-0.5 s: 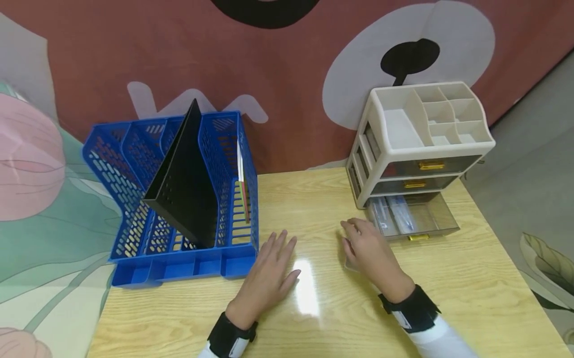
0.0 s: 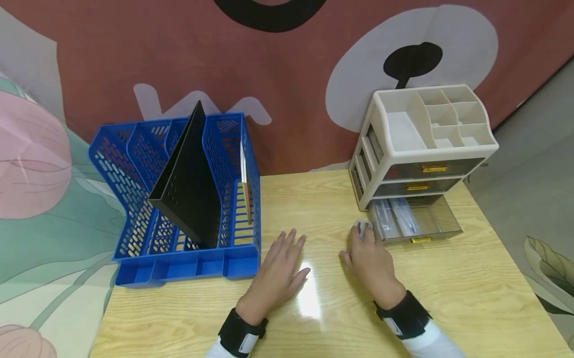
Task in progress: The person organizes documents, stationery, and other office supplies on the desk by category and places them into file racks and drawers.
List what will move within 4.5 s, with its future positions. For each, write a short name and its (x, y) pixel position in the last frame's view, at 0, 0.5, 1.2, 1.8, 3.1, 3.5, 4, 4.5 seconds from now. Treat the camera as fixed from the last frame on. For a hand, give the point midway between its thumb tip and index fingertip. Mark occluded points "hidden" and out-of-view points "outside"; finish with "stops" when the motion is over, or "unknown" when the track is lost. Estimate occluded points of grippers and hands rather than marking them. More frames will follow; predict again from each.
clear plastic compass case: (361, 237) (345, 237) (340, 238) (353, 228) (429, 212) (427, 209) (420, 209) (419, 211)
right hand: (351, 241) (351, 246) (345, 244) (361, 241) (438, 225) (431, 214) (424, 211) (421, 213)

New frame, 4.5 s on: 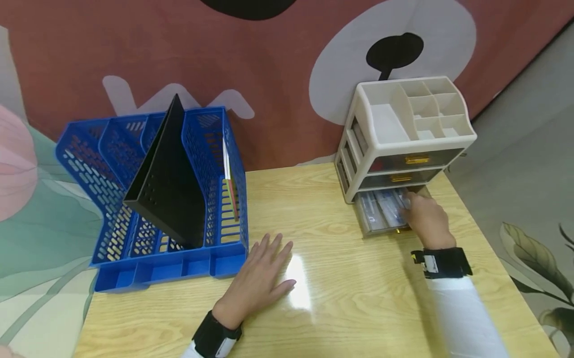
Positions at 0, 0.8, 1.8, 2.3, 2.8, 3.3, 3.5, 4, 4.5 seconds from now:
translucent drawer with gold handle: (395, 213) (395, 213) (395, 213) (399, 212) (399, 209) (394, 203) (393, 201) (389, 196) (387, 194)
right hand: (405, 205) (417, 205) (437, 226) (415, 229) (412, 223) (404, 211) (400, 205) (398, 195) (395, 191)

